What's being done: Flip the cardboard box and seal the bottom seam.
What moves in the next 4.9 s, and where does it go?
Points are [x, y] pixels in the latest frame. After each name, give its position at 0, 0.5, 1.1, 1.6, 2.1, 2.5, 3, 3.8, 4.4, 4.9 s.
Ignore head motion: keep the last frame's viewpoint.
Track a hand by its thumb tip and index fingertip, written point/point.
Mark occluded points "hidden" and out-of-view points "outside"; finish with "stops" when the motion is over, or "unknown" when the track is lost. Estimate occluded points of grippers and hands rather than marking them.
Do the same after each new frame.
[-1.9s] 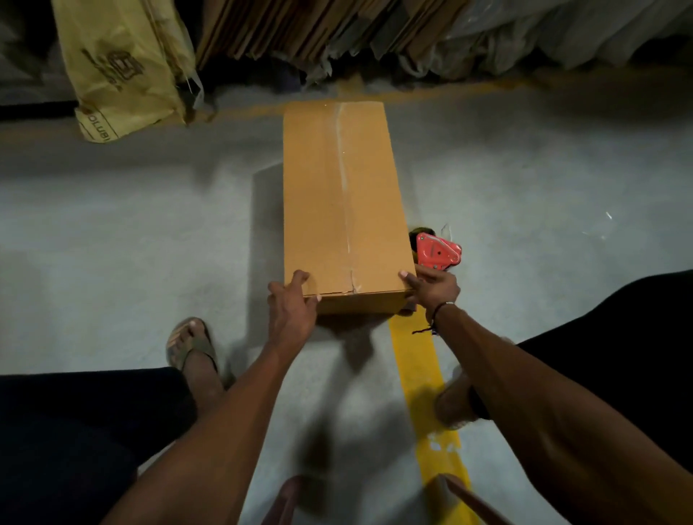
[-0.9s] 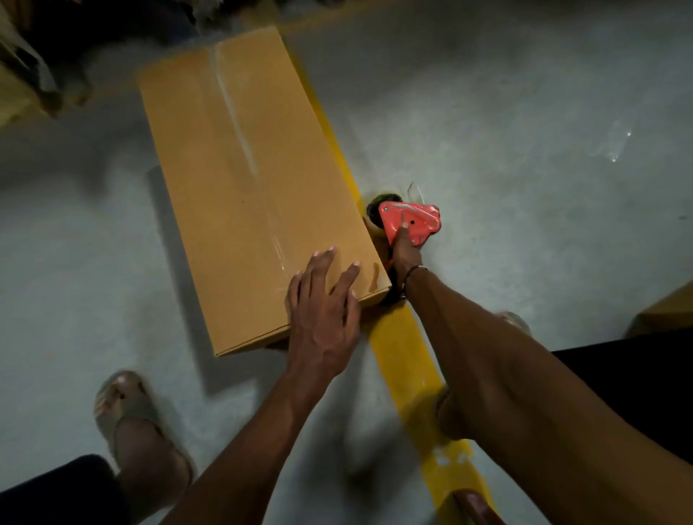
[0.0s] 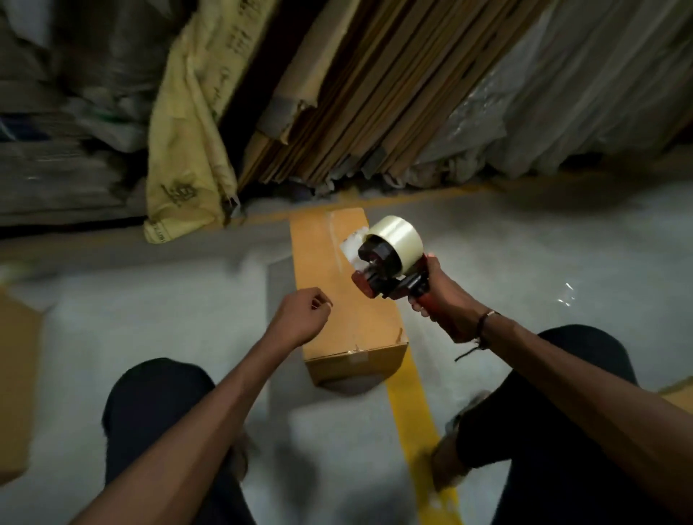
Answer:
red tape dispenser with tape roll: [390, 262] [367, 301] [372, 297] [365, 303] [355, 320] [385, 329] [373, 336] [371, 336] [369, 337] [415, 327]
left hand: [326, 304]/[329, 307] [320, 320]/[331, 337] [307, 349]/[322, 338] [310, 344]/[319, 341] [315, 344]/[317, 348] [286, 356]/[290, 366] [291, 359]/[294, 364] [299, 358]/[302, 361] [322, 345]/[302, 352] [322, 347]/[301, 354]
right hand: [429, 252]/[402, 289] [406, 290]/[375, 339] [402, 286]/[370, 333] [393, 286]/[373, 337] [380, 292]/[383, 343] [407, 303]/[415, 350] [393, 310]/[408, 348] [389, 310]/[407, 343] [393, 316]/[397, 322] [432, 303]/[444, 325]

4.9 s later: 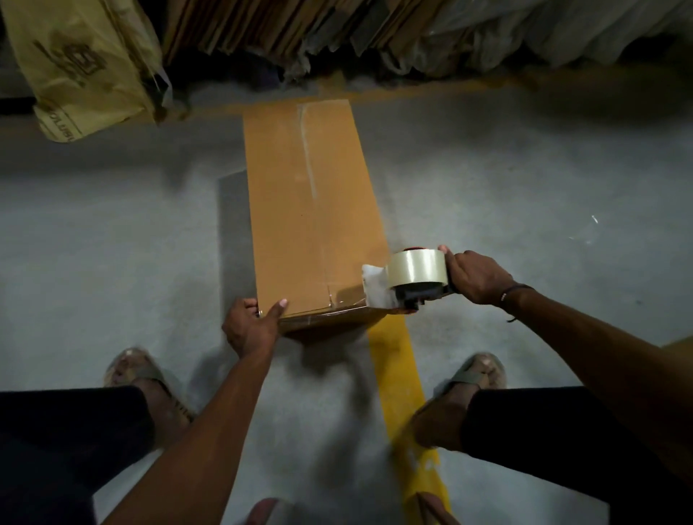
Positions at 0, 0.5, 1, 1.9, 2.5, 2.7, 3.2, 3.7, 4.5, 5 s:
red tape dispenser with tape roll: [414, 279] [419, 278] [431, 276] [431, 275] [433, 266] [424, 273] [424, 284] [427, 282] [424, 289] [424, 289]
left hand: [286, 300]/[259, 307] [370, 302]/[373, 285] [378, 275]/[381, 294] [437, 257]/[397, 273] [390, 291]/[368, 280] [388, 291]/[370, 281] [389, 291]/[372, 280] [387, 290]/[369, 280] [343, 314]/[344, 297] [338, 312]/[343, 291]
right hand: [441, 249]/[454, 279] [442, 248]/[455, 281] [454, 250]/[466, 284] [448, 251]/[459, 285] [436, 292]/[440, 301] [422, 307]/[429, 313] [423, 284]/[429, 300] [401, 296]/[401, 296] [359, 305]/[362, 291] [367, 302]/[357, 292]

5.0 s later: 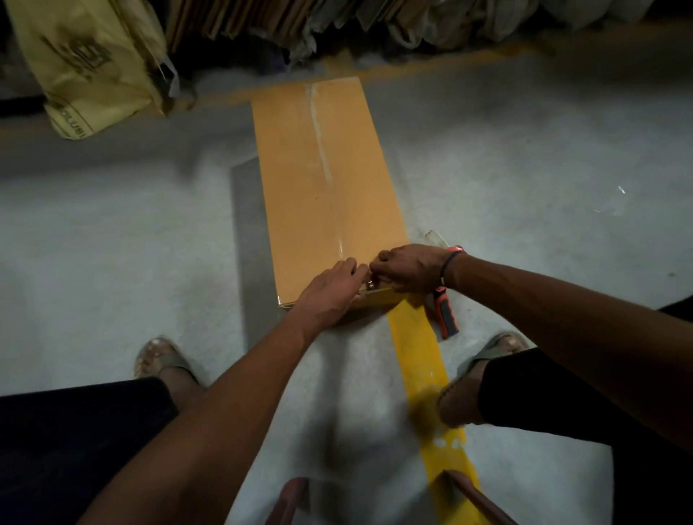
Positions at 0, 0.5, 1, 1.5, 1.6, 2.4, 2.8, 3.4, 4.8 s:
left hand: [359, 294]/[363, 274] [291, 313]/[295, 282] [261, 318]/[287, 294] [276, 311]/[287, 286] [281, 313]/[285, 285] [305, 304]/[274, 282] [308, 293]/[281, 294] [336, 272]/[283, 287] [296, 237]/[284, 252]
right hand: [388, 284]/[377, 274] [404, 279]/[389, 280] [415, 287]/[387, 278] [402, 289]/[383, 280] [402, 285]/[384, 278] [402, 269]/[402, 260] [403, 262]/[404, 256] [357, 273]/[392, 280] [377, 217]/[392, 236]

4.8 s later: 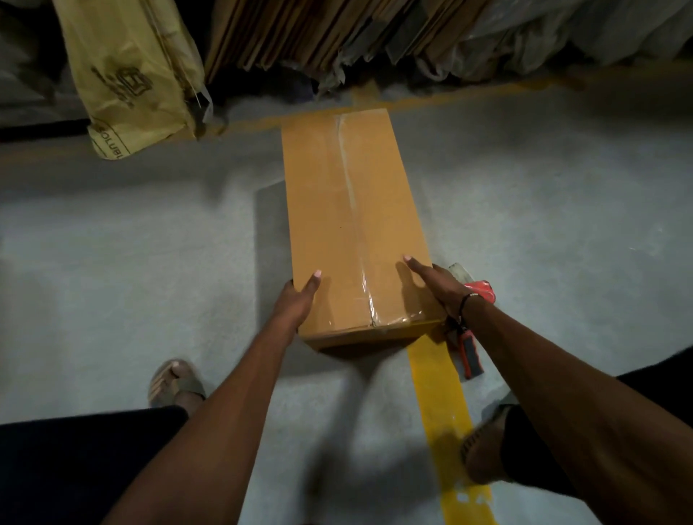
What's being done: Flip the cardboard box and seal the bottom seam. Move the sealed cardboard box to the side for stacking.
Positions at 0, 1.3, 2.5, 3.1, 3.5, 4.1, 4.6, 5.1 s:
long brown cardboard box with clear tape: [357, 225] [364, 179] hidden outside outside outside outside outside
left hand: [320, 267]/[306, 280] [302, 202]/[263, 182] unknown
right hand: [404, 250]/[416, 268] [427, 216]/[455, 174] unknown

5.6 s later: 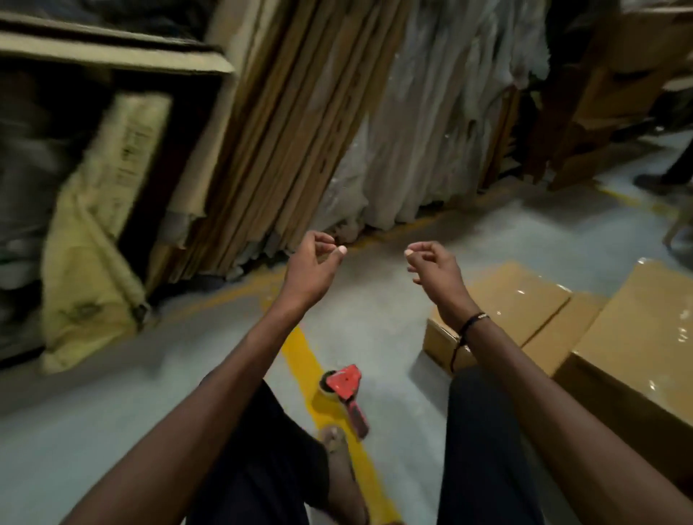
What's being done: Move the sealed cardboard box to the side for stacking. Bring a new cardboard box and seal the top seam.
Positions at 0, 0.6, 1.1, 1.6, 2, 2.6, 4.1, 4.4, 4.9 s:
brown cardboard box with black label and loose flaps: hidden outside outside outside outside outside [224, 358] [234, 359] [234, 366]
left hand: [343, 248]/[332, 246] [65, 344]/[59, 348] outside outside outside outside [180, 390]/[149, 405] [191, 404]/[161, 406] [220, 413]/[184, 426]
right hand: [409, 252]/[409, 252] [149, 308]/[152, 309] [4, 423]/[8, 424] outside outside outside [248, 369]/[265, 353] [247, 393]/[269, 373] [242, 426]/[274, 393]

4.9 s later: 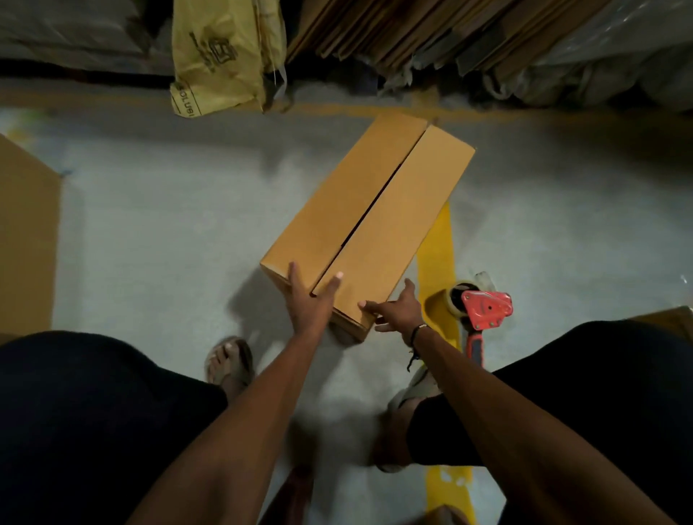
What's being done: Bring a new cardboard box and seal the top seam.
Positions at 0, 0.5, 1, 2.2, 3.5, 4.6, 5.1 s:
red tape dispenser with tape roll: [481, 310] [481, 310] [481, 310] [481, 310] [577, 285] [372, 194] [379, 195]
brown cardboard box with black label and loose flaps: [368, 217] [366, 219] [380, 239] [357, 234] [366, 243] [354, 253] [354, 253]
left hand: [340, 276]/[294, 263] [342, 294]/[289, 259] [298, 279]/[276, 238] [380, 245]/[366, 211] [408, 255]/[415, 229] [296, 258]/[320, 246] [295, 239]/[302, 240]
right hand: [356, 303]/[403, 280] [376, 258]/[399, 262] [432, 239]/[481, 259] [499, 263]/[511, 277] [613, 272]/[600, 327] [436, 173]/[373, 247] [427, 173]/[402, 251]

